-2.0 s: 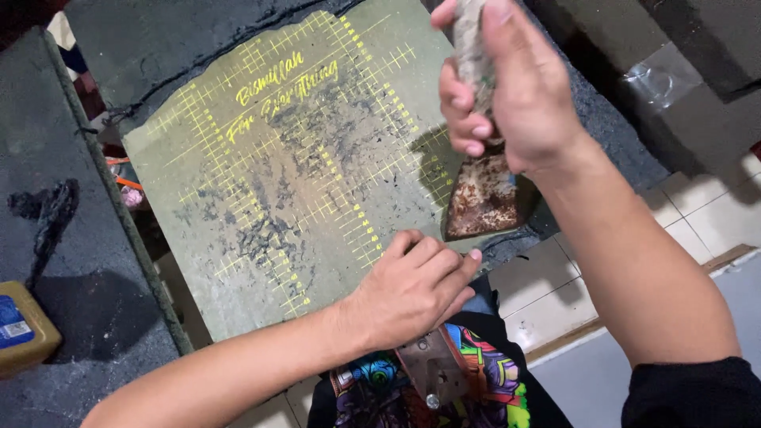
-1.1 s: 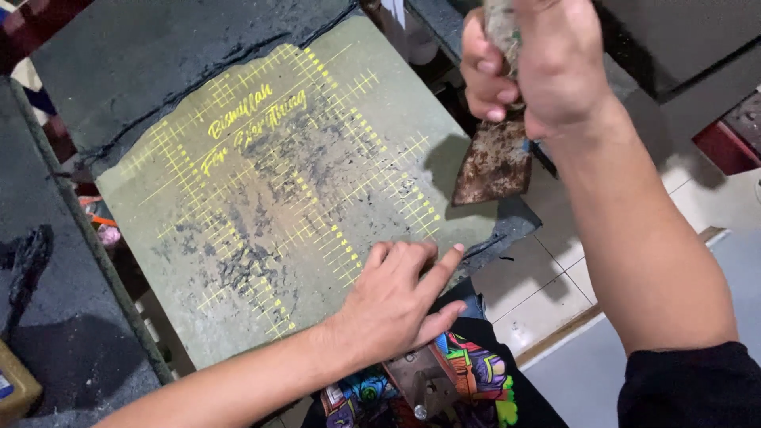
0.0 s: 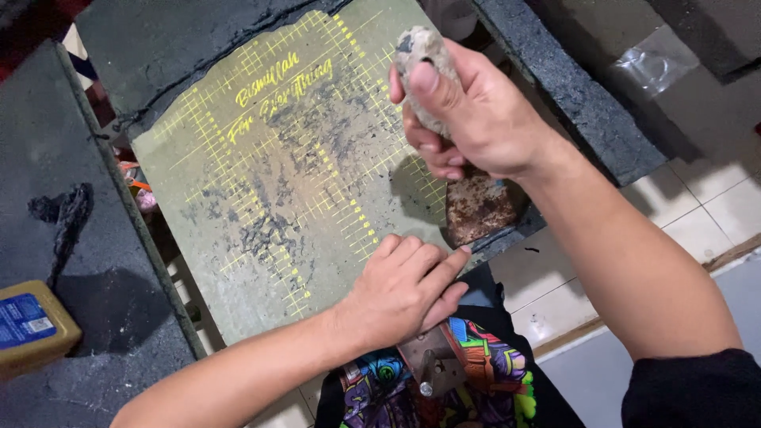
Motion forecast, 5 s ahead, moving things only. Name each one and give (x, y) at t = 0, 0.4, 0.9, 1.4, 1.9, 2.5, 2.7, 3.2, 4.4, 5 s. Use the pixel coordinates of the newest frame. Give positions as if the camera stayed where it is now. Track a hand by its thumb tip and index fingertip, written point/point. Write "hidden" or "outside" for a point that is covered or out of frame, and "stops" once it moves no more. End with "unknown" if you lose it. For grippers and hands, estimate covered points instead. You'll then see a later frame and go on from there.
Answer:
rusty metal scraper with a crusted handle: (464, 155) (458, 162) (500, 115) (573, 69) (572, 48) (560, 44) (562, 60) (643, 51) (605, 74) (594, 93)
left hand: (467, 285)/(465, 251) (460, 285)/(465, 254) (467, 293)/(461, 235) (473, 281)/(475, 225) (491, 213)/(507, 159) (501, 228)/(507, 172) (498, 226)/(507, 169) (505, 261)/(516, 206) (509, 265)/(523, 208) (505, 259)/(520, 203)
right hand: (413, 80)/(398, 101) (404, 108)/(396, 123) outside/(466, 28) outside/(563, 14) outside outside outside outside outside outside/(570, 2)

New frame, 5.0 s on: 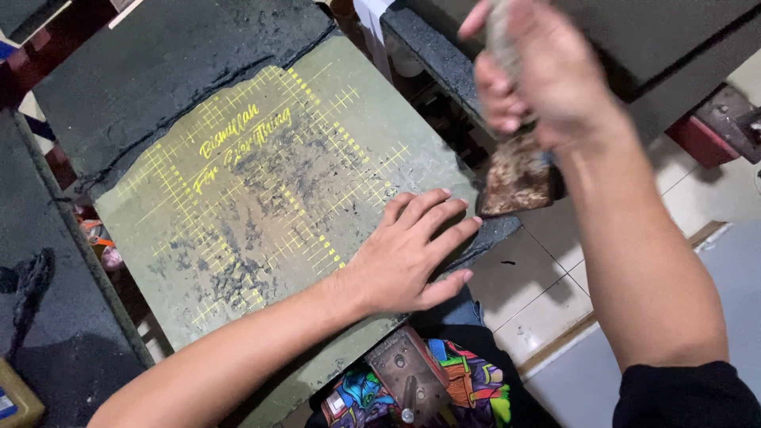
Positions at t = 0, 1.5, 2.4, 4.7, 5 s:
rusty metal scraper with a crusted handle: (517, 119) (497, 121) (539, 104) (541, 80) (451, 128)
left hand: (469, 273)/(474, 219) (473, 201)/(436, 200) (508, 186)/(470, 187) (511, 315)/(499, 214) (507, 335)/(523, 281)
right hand: outside/(485, 45) (514, 1)/(467, 40) outside/(508, 27) outside/(554, 4) (429, 28)/(427, 25)

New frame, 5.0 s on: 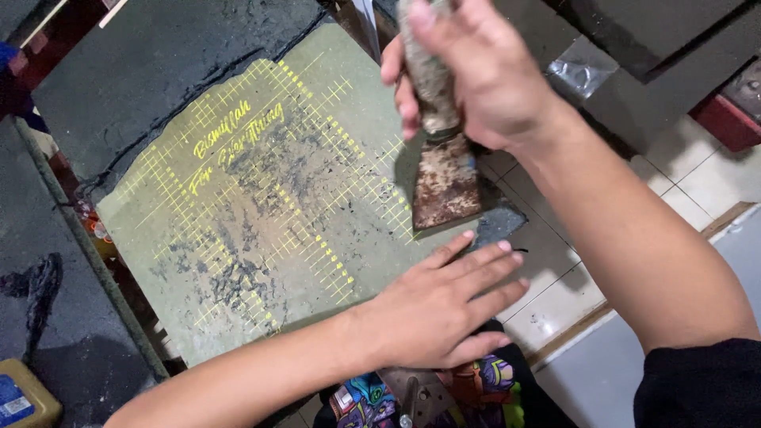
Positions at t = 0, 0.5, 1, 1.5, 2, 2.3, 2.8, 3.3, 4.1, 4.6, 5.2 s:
rusty metal scraper with a crusted handle: (441, 126) (502, 112) (492, 134) (513, 118) (514, 114) (511, 116) (497, 127) (493, 127) (376, 90) (326, 86) (563, 83)
thin strip of dark rubbery residue: (457, 259) (457, 259) (472, 252) (455, 262) (457, 226) (398, 142) (400, 179) (231, 56) (210, 56) stops
left hand: (507, 341)/(525, 284) (458, 288)/(431, 258) (445, 257)/(442, 258) (469, 237)/(438, 258) (453, 196)/(425, 233) (394, 160)/(398, 170) (398, 212)/(380, 217) (241, 75)/(228, 73) (329, 115)/(318, 87) (255, 81)/(217, 50) (485, 268)/(481, 188)
right hand: (411, 19)/(411, 14) (485, 8)/(479, 37) (488, 30)/(456, 11) (538, 2)/(506, 36) outside/(505, 38) (532, 5)/(507, 44) outside/(474, 3) (506, 7)/(469, 11) outside (267, 6)/(267, 2) outside/(560, 25)

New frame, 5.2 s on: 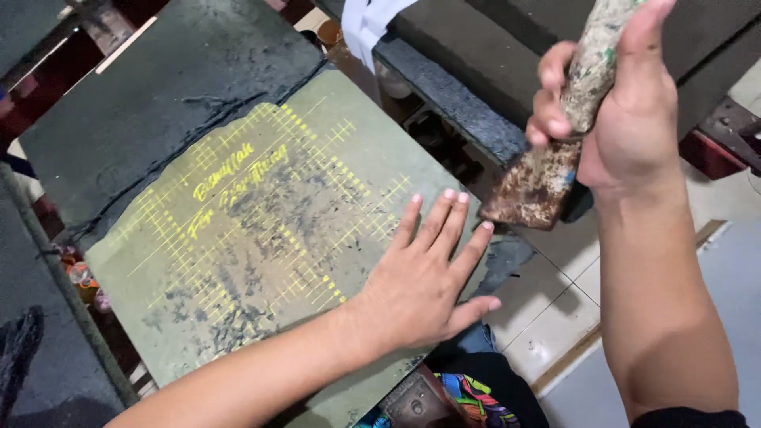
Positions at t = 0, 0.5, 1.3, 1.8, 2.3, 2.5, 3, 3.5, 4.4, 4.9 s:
rusty metal scraper with a crusted handle: (568, 128) (579, 147) (625, 170) (576, 163) (566, 168) (567, 167) (579, 159) (575, 166) (643, 166) (621, 192)
left hand: (498, 304)/(487, 223) (494, 306)/(497, 253) (490, 299)/(491, 279) (509, 213)/(505, 207) (500, 218)/(491, 215) (501, 220)/(489, 217) (507, 209)/(501, 208) (503, 214)/(489, 214) (501, 220)/(500, 210) (500, 311)/(502, 248)
right hand: (664, 10)/(561, 77) (631, 71)/(590, 71) (668, 105)/(620, 104) (636, 90)/(544, 80) (621, 104)/(522, 85) (622, 106)/(521, 86) (656, 91)/(595, 149) (635, 108)/(528, 87) (745, 90)/(654, 95) (722, 128)/(596, 137)

